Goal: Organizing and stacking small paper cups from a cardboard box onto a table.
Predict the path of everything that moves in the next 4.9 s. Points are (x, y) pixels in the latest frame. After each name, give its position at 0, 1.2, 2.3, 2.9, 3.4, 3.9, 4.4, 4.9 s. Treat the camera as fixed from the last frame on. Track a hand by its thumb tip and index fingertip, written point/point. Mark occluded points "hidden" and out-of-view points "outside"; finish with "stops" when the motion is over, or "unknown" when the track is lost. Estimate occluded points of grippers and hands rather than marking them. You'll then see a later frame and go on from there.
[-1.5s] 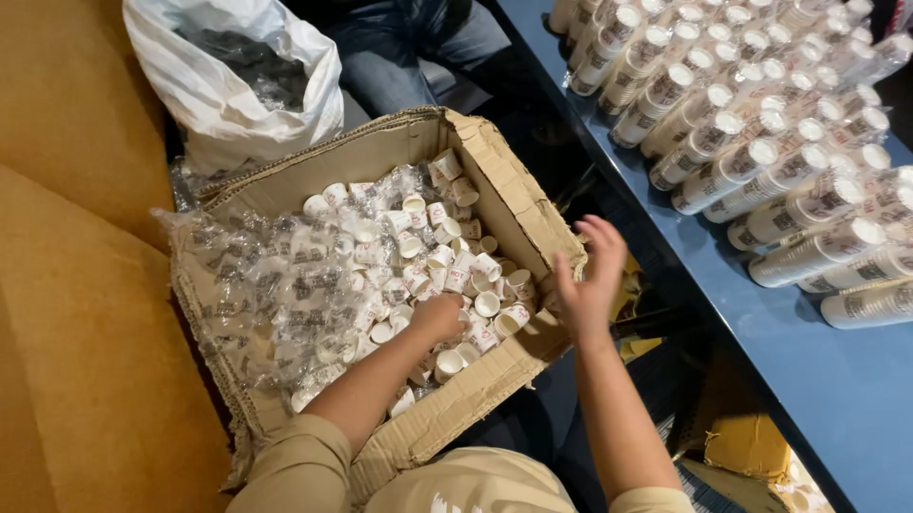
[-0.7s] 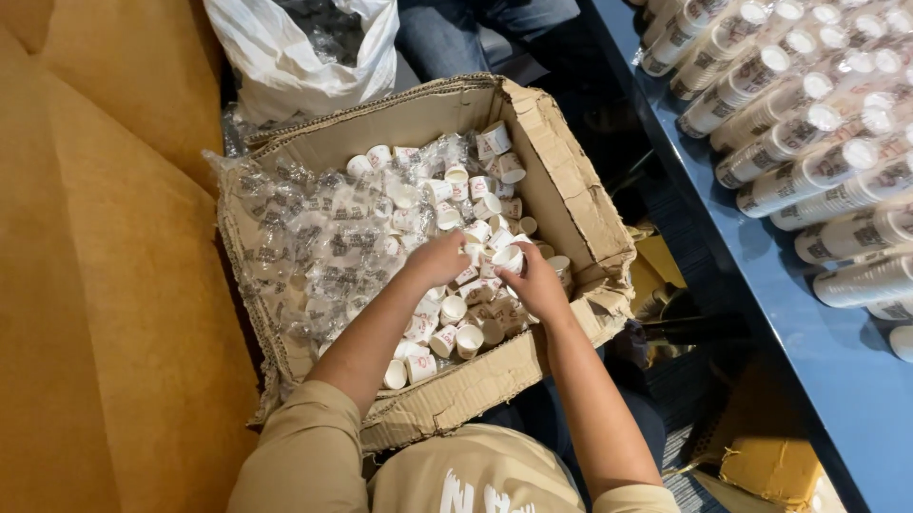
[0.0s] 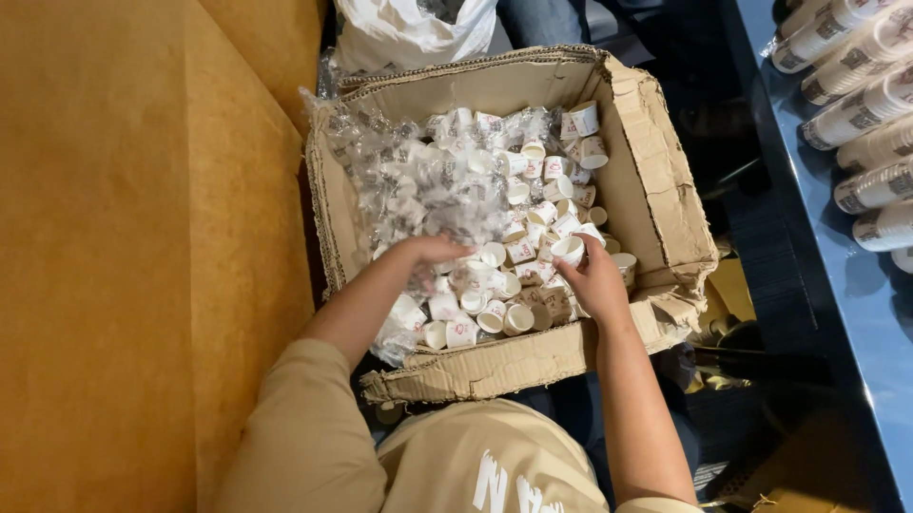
stack of small white paper cups: (568, 251) (537, 264) (539, 266) (542, 262) (546, 255) (528, 276) (568, 245) (547, 264)
left hand: (476, 249)/(442, 231) (518, 248)/(511, 218) (517, 244)/(514, 240) (528, 242)/(527, 240) (496, 301)/(496, 290) (517, 265)/(512, 269) (495, 312)/(509, 284) (504, 232)/(503, 239)
right hand: (555, 262)/(576, 237) (537, 283)/(550, 252) (537, 291)/(547, 249) (535, 285)/(543, 242) (539, 273)/(556, 233) (534, 299)/(533, 256) (554, 262)/(580, 222) (547, 287)/(561, 246)

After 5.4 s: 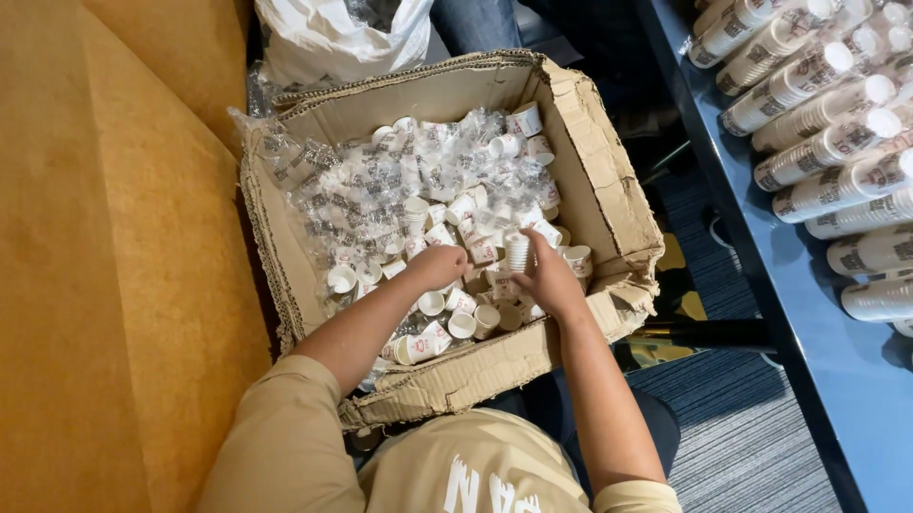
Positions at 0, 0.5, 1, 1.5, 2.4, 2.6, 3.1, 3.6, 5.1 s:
stack of small white paper cups: (519, 252) (521, 249) (518, 251) (499, 269) (501, 258) (504, 260) (487, 266) stops
left hand: (467, 259)/(464, 259) (438, 266)/(445, 261) (437, 287)/(448, 282) (482, 258)/(492, 242) (471, 252)/(472, 230) (466, 234)/(463, 220) (470, 237)/(473, 228) (477, 250)/(485, 243) (433, 216)/(432, 210)
right hand: (511, 281)/(521, 230) (511, 274)/(530, 223) (512, 278)/(531, 222) (509, 300)/(515, 245) (506, 290)/(511, 232) (505, 291)/(512, 231) (503, 305)/(500, 235) stops

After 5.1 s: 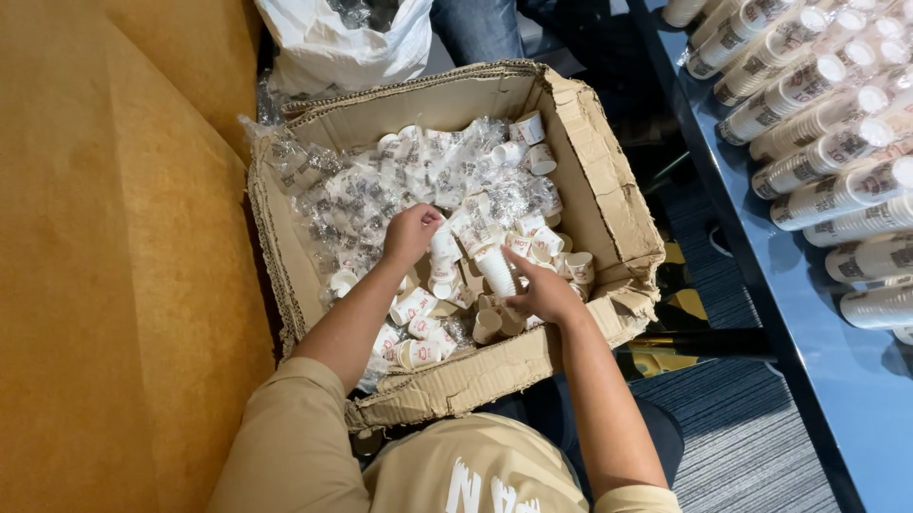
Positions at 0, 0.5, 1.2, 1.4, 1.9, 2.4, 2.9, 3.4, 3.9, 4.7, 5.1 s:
stack of small white paper cups: (495, 271) (496, 271) (510, 251) (507, 246) (502, 250) (499, 252) (504, 274) (522, 248) (495, 268) (540, 242) (524, 253)
left hand: (438, 223)/(438, 217) (483, 250)/(483, 247) (469, 290)/(469, 276) (477, 297)/(474, 276) (468, 307)/(467, 297) (467, 231)/(469, 230) (495, 255)/(498, 248) (450, 262)/(449, 246) (477, 240)/(478, 229) (438, 296)/(438, 272) (475, 242)/(465, 219)
right hand: (508, 303)/(506, 241) (509, 310)/(508, 235) (517, 287)/(522, 235) (516, 282)/(522, 232) (513, 285)/(519, 233) (515, 290)/(517, 243) (514, 306)/(505, 235) (514, 283)/(552, 212) (510, 309)/(503, 240) (525, 275)/(577, 213) (516, 287)/(554, 216)

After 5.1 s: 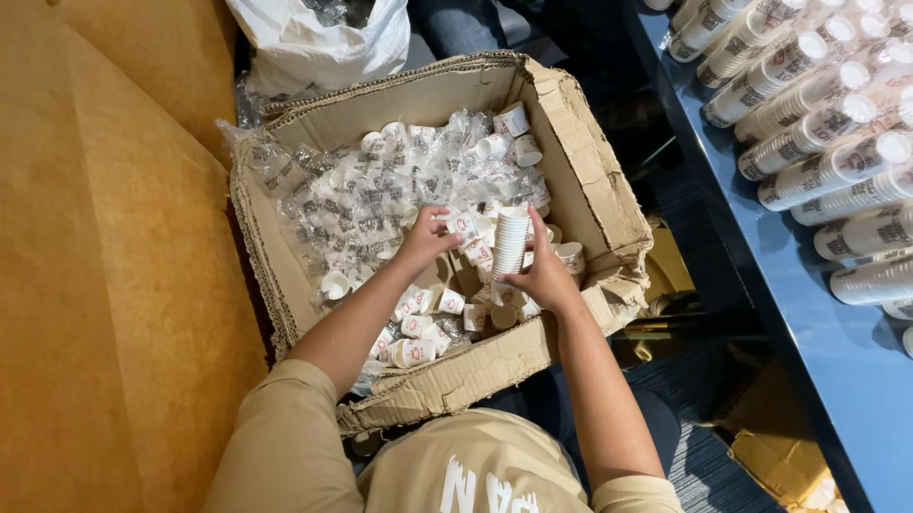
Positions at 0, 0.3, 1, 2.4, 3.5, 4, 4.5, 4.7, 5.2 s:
stack of small white paper cups: (509, 245) (504, 248) (539, 230) (557, 223) (552, 225) (546, 226) (537, 229) (534, 231) (521, 234)
clear plastic sleeve: hidden hidden hidden (476, 242) (486, 275) (492, 277) (487, 281) stops
left hand: (461, 236)/(450, 214) (457, 229)/(465, 221) (494, 266)/(499, 259) (451, 237)/(451, 236) (491, 264)/(488, 260) (493, 263)/(491, 264) (493, 262)/(486, 260) (490, 257)/(483, 256) (483, 246)/(477, 248)
right hand: (503, 280)/(538, 206) (501, 285)/(529, 208) (519, 255)/(582, 199) (542, 241)/(609, 210) (535, 242)/(609, 208) (527, 245)/(600, 202) (517, 251)/(586, 200) (513, 255)/(578, 200) (505, 267)/(567, 201)

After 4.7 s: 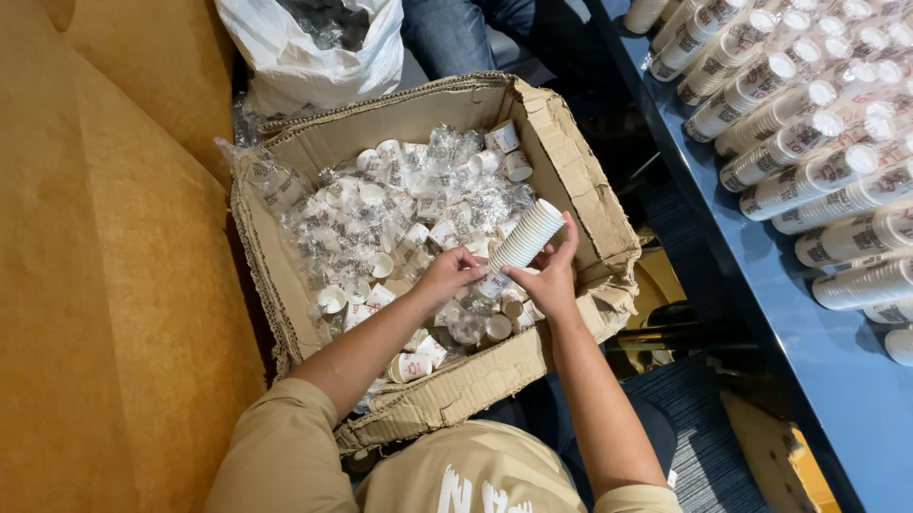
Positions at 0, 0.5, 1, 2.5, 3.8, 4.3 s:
stack of small white paper cups: (525, 244) (513, 247) (514, 246) (779, 387) (487, 254) (498, 275)
clear plastic sleeve: (479, 295) (474, 297) (471, 303) (729, 382) (473, 289) (487, 295)
left hand: (482, 270)/(476, 269) (476, 260)/(470, 262) (492, 291)/(487, 264) (720, 417)/(739, 370) (503, 242)/(493, 224) (506, 237)/(516, 228)
right hand: (506, 267)/(567, 213) (498, 280)/(557, 214) (509, 268)/(560, 217) (748, 405)/(884, 417) (498, 273)/(521, 222) (516, 257)/(522, 230)

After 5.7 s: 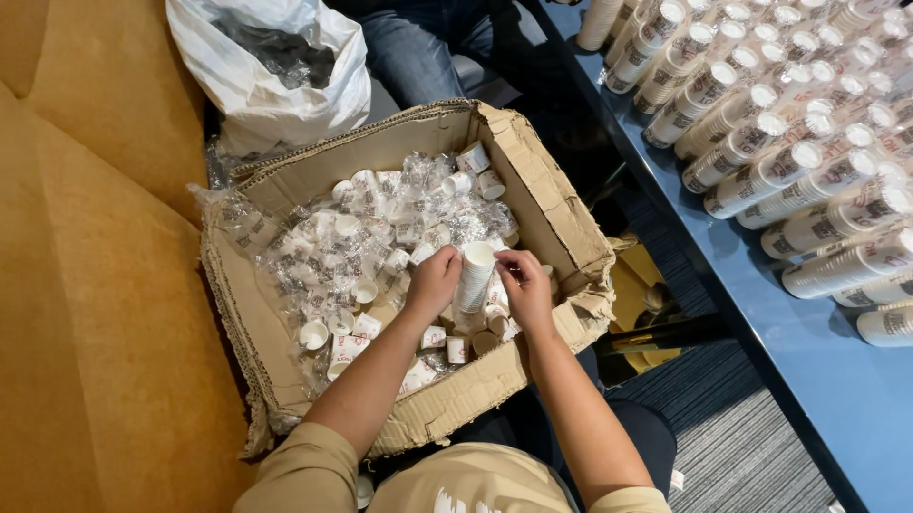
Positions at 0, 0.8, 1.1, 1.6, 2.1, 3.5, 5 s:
clear plastic sleeve: (472, 292) (472, 281) (477, 278) (481, 277) (492, 273) (483, 270) (475, 265)
left hand: (460, 258)/(458, 261) (459, 256)/(458, 257) (460, 261)/(460, 262) (466, 257)/(465, 261) (491, 295)/(486, 275) (474, 265)/(475, 249) (468, 254)/(459, 249)
right hand: (500, 266)/(498, 257) (500, 272)/(506, 263) (504, 271)/(507, 266) (499, 266)/(508, 251) (512, 260)/(511, 260) (474, 294)/(489, 254) (475, 292)/(490, 250)

